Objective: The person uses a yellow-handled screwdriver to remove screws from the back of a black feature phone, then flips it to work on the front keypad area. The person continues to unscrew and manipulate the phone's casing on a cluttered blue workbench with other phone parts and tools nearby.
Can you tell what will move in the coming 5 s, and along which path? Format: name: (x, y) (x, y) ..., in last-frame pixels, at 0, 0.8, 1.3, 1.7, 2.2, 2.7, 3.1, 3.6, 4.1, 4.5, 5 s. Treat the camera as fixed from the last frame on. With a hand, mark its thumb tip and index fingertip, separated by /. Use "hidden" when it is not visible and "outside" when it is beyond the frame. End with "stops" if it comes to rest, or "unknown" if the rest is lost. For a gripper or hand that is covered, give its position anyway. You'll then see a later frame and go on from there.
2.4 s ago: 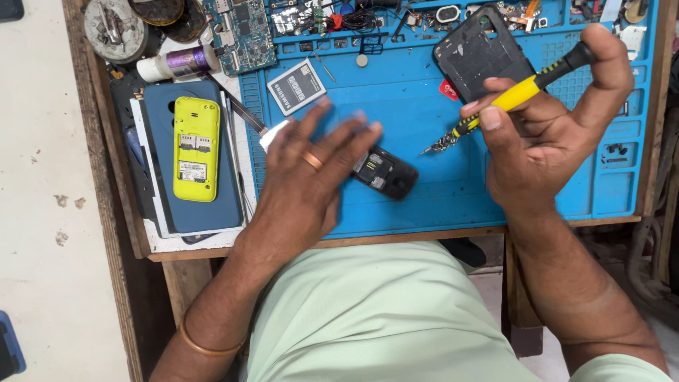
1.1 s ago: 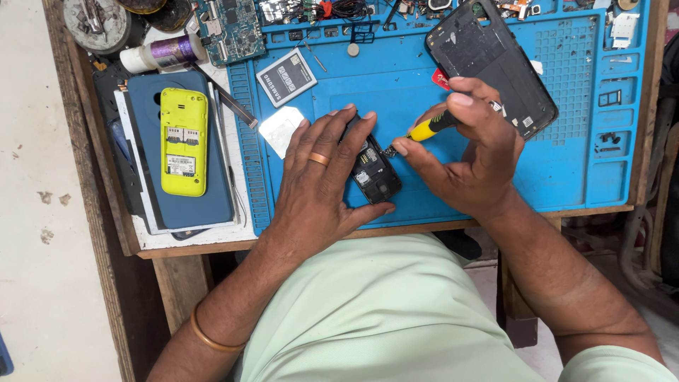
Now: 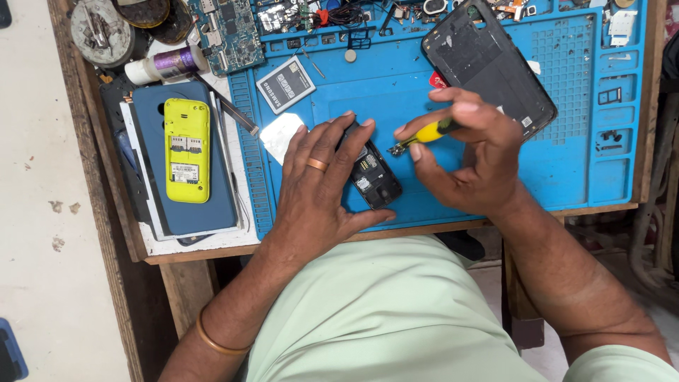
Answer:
black feature phone: (367, 164) (367, 168) (367, 168) (367, 168) (367, 168) (367, 168) (368, 169) (367, 169) (367, 170) (365, 169) (364, 180)
yellow and black screwdriver: (426, 134) (425, 130) (425, 133) (420, 137) (411, 143) (414, 143) (418, 136) (414, 140) (415, 138) (433, 118) (426, 123)
left hand: (393, 225)/(371, 126) (391, 224)/(365, 127) (390, 224)/(365, 129) (391, 224)/(364, 128) (390, 224)/(365, 128) (390, 224)/(365, 129) (390, 224)/(363, 128) (390, 224)/(364, 129) (389, 221)/(364, 128) (387, 219)/(365, 132) (391, 225)/(345, 155)
right hand: (413, 147)/(457, 114) (414, 143)/(458, 96) (414, 145)/(456, 101) (405, 152)/(444, 107) (393, 158)/(427, 127) (386, 157)/(430, 120) (389, 148)/(440, 93) (390, 155)/(435, 111) (399, 155)/(442, 98) (410, 151)/(473, 67) (402, 148)/(414, 85)

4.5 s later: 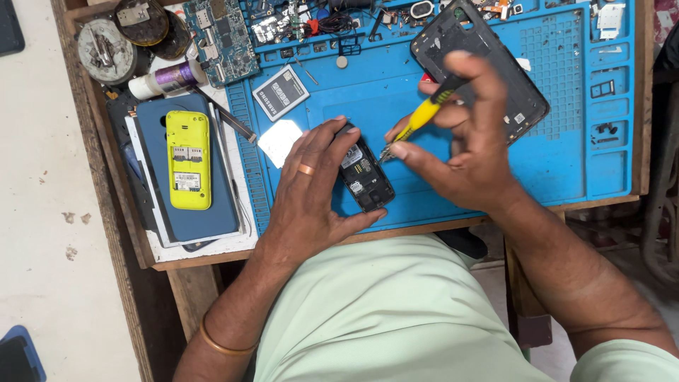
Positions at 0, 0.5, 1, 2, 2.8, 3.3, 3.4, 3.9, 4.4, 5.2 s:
black feature phone: (360, 169) (357, 178) (351, 158) (355, 167) (361, 179) (369, 155) (369, 156) (370, 152) (368, 146) (353, 154)
yellow and black screwdriver: (421, 116) (415, 121) (341, 124) stops
left hand: (383, 218)/(357, 133) (387, 223)/(335, 154) (381, 193)/(345, 144) (345, 176)/(331, 167) (361, 199)/(342, 138) (372, 196)/(348, 123) (370, 197)/(349, 124) (358, 193)/(360, 143) (306, 159)/(359, 133) (354, 195)/(327, 128)
right hand: (402, 149)/(456, 64) (395, 147)/(401, 85) (368, 192)/(372, 158) (376, 191)/(361, 153) (373, 212)/(361, 148) (382, 177)/(372, 99) (383, 173)/(371, 100) (384, 162)/(376, 106) (410, 128)/(407, 98) (398, 148)/(377, 113)

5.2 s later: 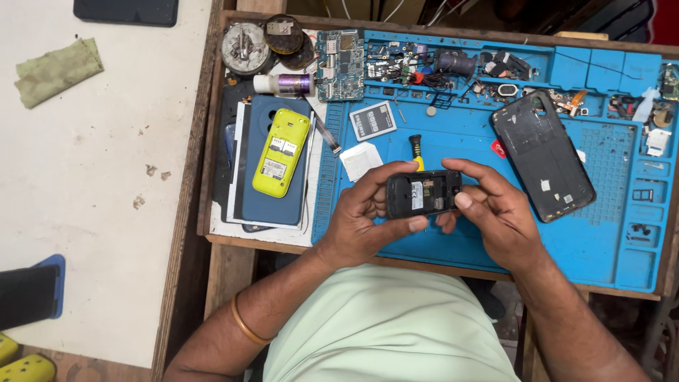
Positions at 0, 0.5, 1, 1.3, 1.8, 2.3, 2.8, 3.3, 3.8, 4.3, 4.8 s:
black feature phone: (423, 193) (429, 188) (436, 198) (433, 197) (424, 202) (426, 202) (430, 207) (420, 199) (402, 191) (397, 187) (393, 183)
left hand: (420, 227)/(413, 167) (423, 221)/(409, 173) (426, 238)/(412, 199) (430, 239)/(421, 177) (436, 227)/(426, 175) (437, 223)/(424, 173) (439, 236)/(432, 187) (403, 204)/(372, 142) (408, 203)/(374, 131) (402, 197)/(379, 130) (415, 210)/(386, 131)
right hand: (461, 198)/(446, 166) (478, 192)/(471, 152) (468, 196)/(468, 158) (462, 203)/(466, 157) (455, 207)/(449, 164) (457, 205)/(445, 166) (469, 223)/(467, 170) (455, 231)/(466, 219) (421, 238)/(435, 217) (427, 229)/(424, 212) (424, 227)/(428, 223)

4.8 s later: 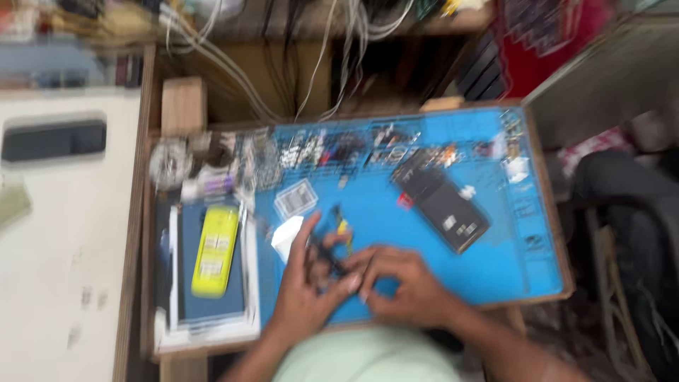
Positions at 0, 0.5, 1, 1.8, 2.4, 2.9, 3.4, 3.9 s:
black feature phone: (330, 261) (327, 276) (329, 274) (342, 274) (282, 266) (323, 276) (346, 282) (356, 255)
yellow and black screwdriver: (344, 230) (344, 230) (344, 230) (344, 230) (340, 257) (363, 236) (389, 246) (405, 251)
left hand: (354, 282)/(315, 217) (342, 289)/(304, 222) (341, 282)/(302, 214) (341, 271)/(324, 231) (281, 250)/(252, 216) (336, 264)/(317, 223) (367, 292)/(340, 226) (363, 302)/(343, 224)
right hand: (367, 295)/(368, 291) (361, 312)/(354, 289) (362, 292)/(353, 276) (380, 274)/(364, 243) (350, 306)/(352, 268) (387, 264)/(378, 237) (415, 254)/(427, 221) (413, 250)/(430, 227)

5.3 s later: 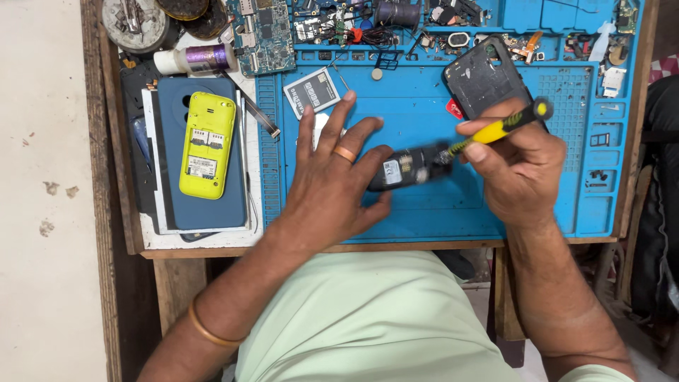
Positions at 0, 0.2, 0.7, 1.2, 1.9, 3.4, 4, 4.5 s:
black feature phone: (410, 167) (404, 176) (396, 175) (392, 176) (388, 174) (394, 165) (393, 172) (392, 174)
yellow and black screwdriver: (488, 134) (476, 135) (469, 133) (487, 121) (453, 165) (470, 197) (501, 138) (482, 151)
left hand: (383, 191)/(383, 152) (367, 175)/(381, 128) (408, 226)/(394, 134) (409, 231)/(385, 136) (408, 228)/(382, 133) (416, 206)/(417, 190) (408, 230)/(394, 142) (402, 230)/(403, 146)
right hand: (469, 146)/(468, 133) (464, 148)/(485, 112) (463, 141)/(532, 80) (483, 127)/(563, 89) (449, 169)/(459, 165) (477, 203)/(480, 179) (509, 147)/(571, 111) (481, 160)/(545, 122)

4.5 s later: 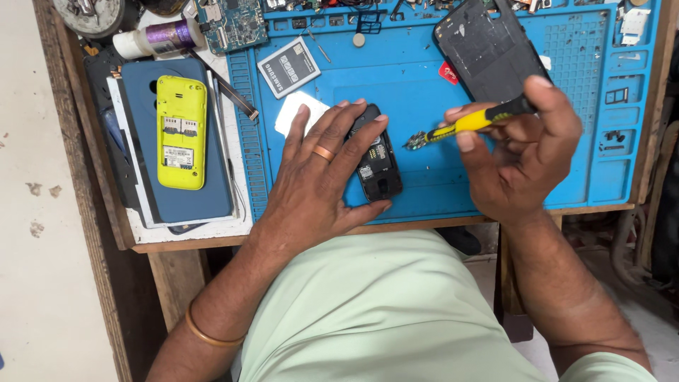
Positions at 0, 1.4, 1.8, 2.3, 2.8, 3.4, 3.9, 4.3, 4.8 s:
yellow and black screwdriver: (470, 123) (441, 134) (438, 137) (439, 139) (440, 143) (446, 139) (440, 143) (440, 127) (444, 121)
right hand: (464, 133)/(530, 85) (415, 146)/(477, 102) (419, 146)/(467, 105) (416, 153)/(463, 109) (409, 157)/(468, 119) (411, 154)/(487, 106) (409, 151)/(473, 121) (415, 147)/(484, 87) (411, 138)/(487, 78)

